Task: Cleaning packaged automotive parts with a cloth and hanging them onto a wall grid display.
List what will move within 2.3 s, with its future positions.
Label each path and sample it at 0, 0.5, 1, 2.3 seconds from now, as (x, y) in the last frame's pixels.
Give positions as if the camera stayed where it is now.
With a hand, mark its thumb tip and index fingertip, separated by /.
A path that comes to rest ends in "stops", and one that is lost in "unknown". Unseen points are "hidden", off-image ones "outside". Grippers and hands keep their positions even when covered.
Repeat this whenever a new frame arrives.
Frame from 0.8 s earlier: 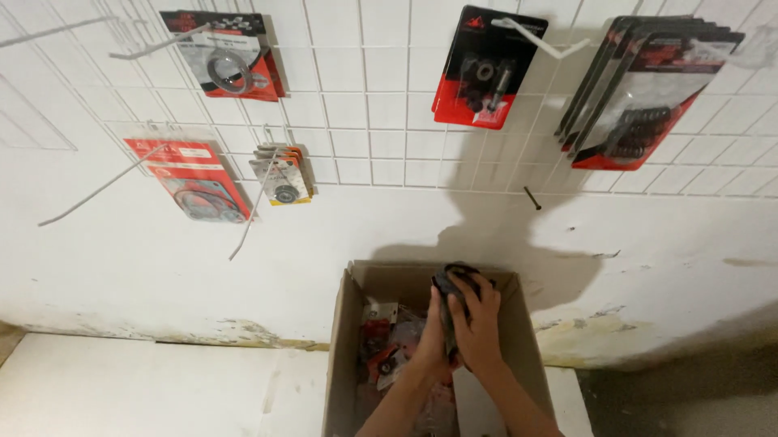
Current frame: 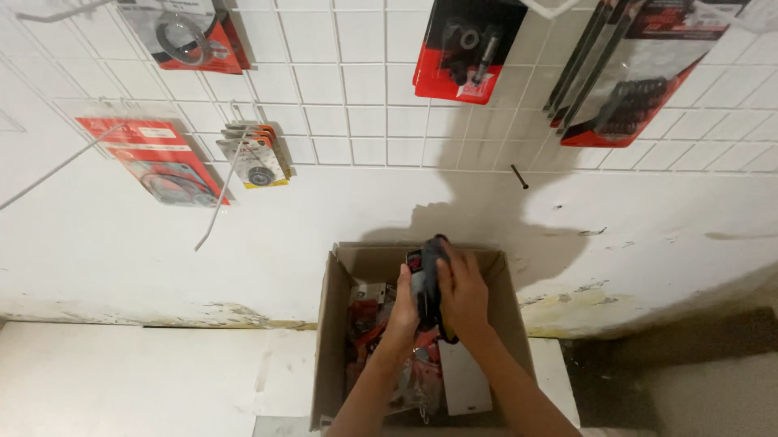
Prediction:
dark gray cleaning cloth: (434, 279) (412, 282) (408, 276) (428, 291)
red and black blister pack of small parts: (416, 282) (411, 260) (407, 263) (386, 264)
left hand: (402, 259)/(418, 266) (390, 266)/(414, 280) (389, 266)/(418, 267) (346, 246)/(393, 235)
right hand: (442, 265)/(440, 241) (410, 296)/(412, 270) (404, 280)/(411, 263) (421, 315)/(418, 297)

